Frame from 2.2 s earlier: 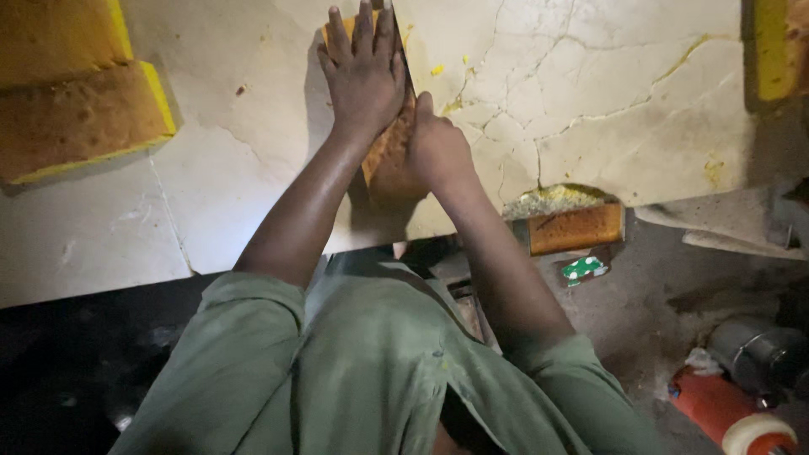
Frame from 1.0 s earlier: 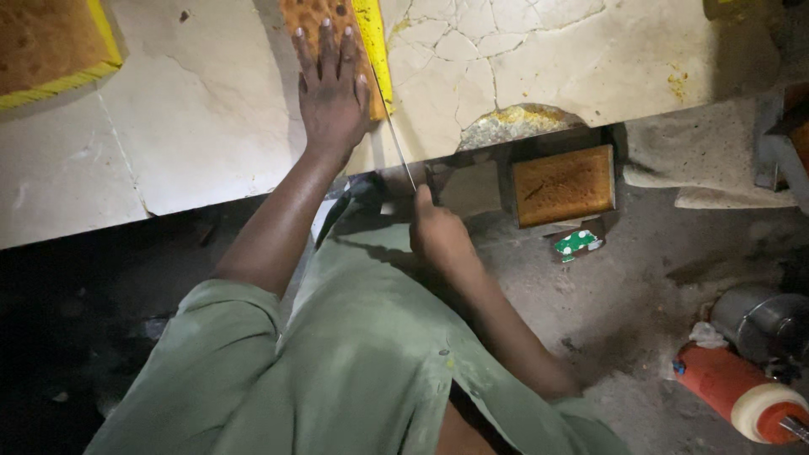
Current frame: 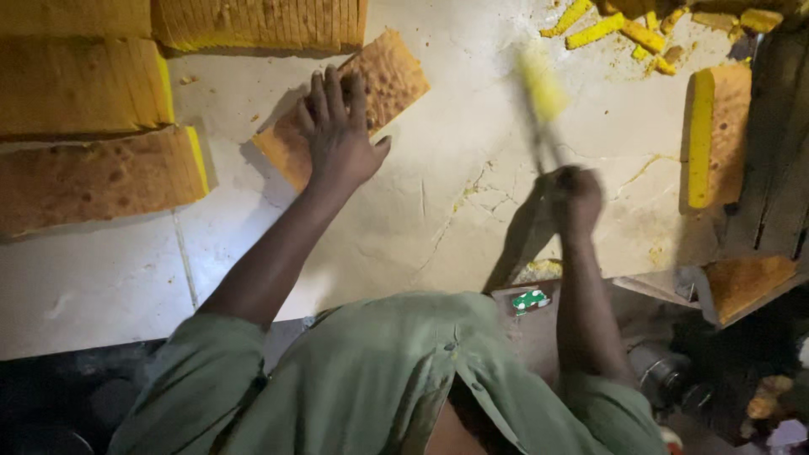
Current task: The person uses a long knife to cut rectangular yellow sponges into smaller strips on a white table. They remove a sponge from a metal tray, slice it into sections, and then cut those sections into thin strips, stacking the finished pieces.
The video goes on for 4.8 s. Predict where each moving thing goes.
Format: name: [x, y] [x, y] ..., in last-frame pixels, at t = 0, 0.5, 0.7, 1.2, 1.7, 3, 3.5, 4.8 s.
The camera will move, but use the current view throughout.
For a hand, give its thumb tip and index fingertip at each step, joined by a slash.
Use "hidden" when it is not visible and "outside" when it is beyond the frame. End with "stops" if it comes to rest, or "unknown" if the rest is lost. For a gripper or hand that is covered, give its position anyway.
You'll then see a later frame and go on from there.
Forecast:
browned rectangular sponge cake slab: [344, 111] [401, 230] [402, 257] [398, 263] stops
long knife: [541, 126] [521, 187] [475, 228] [467, 204] [460, 229] [459, 237] [468, 277] [453, 269]
left hand: [385, 143]/[352, 75] [422, 246]/[430, 188] [419, 281]/[430, 226] [464, 250]/[461, 217] [465, 255]/[463, 219] [460, 246]/[452, 210] [455, 246]/[447, 209] [447, 250]/[437, 211]
right hand: [564, 173]/[560, 171] [506, 249]/[514, 238] [482, 296]/[487, 279] [463, 286]/[479, 260] [457, 303]/[467, 283] [461, 306]/[473, 282] [458, 359]/[476, 311] [448, 346]/[466, 305]

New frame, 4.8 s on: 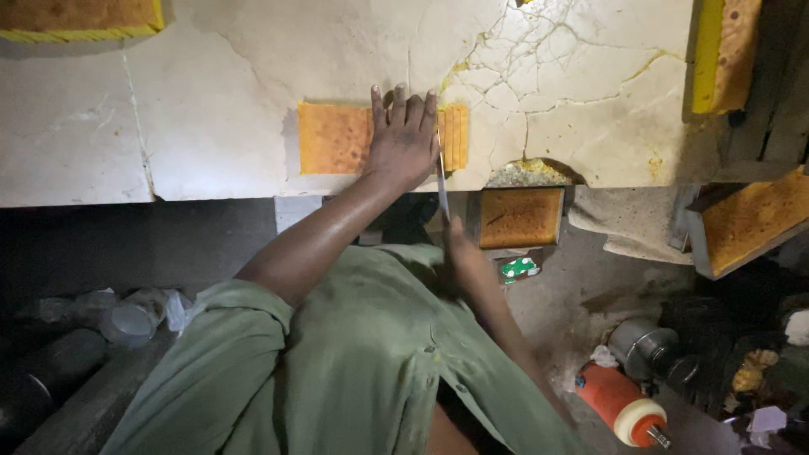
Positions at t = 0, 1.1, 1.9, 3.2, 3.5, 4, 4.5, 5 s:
long knife: [441, 171] [432, 146] [425, 161] [488, 117] [485, 98] [432, 68] [411, 100] [411, 112]
left hand: [435, 143]/[426, 95] [425, 139]/[417, 93] [421, 140]/[410, 93] [414, 132]/[403, 86] [403, 132]/[395, 86] [395, 135]/[384, 89] [406, 138]/[398, 88] [405, 136]/[396, 89]
right hand: [433, 256]/[454, 211] [421, 249]/[448, 195] [416, 255]/[441, 200] [476, 183]/[490, 173] [485, 168]/[497, 155] [435, 164]/[443, 142] [410, 202]/[425, 176] [404, 209]/[429, 166]

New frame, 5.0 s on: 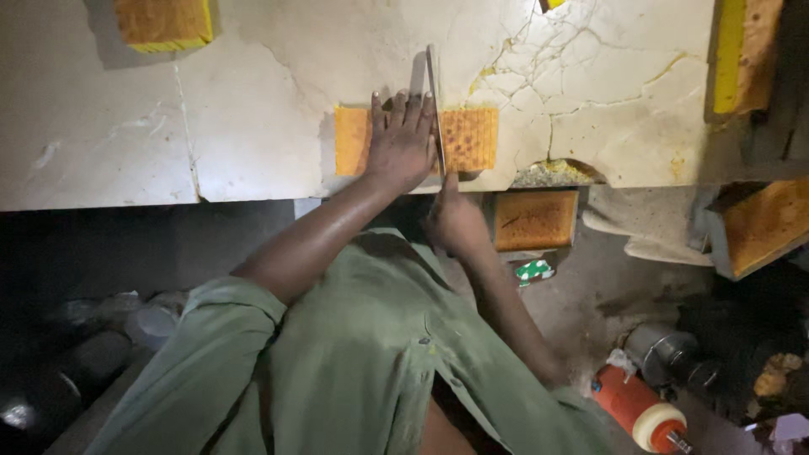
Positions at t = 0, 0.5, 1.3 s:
long knife: [437, 116] [436, 162] [427, 117]
right hand: [430, 210]/[455, 167] [418, 252]/[447, 211] [419, 214]/[443, 174]

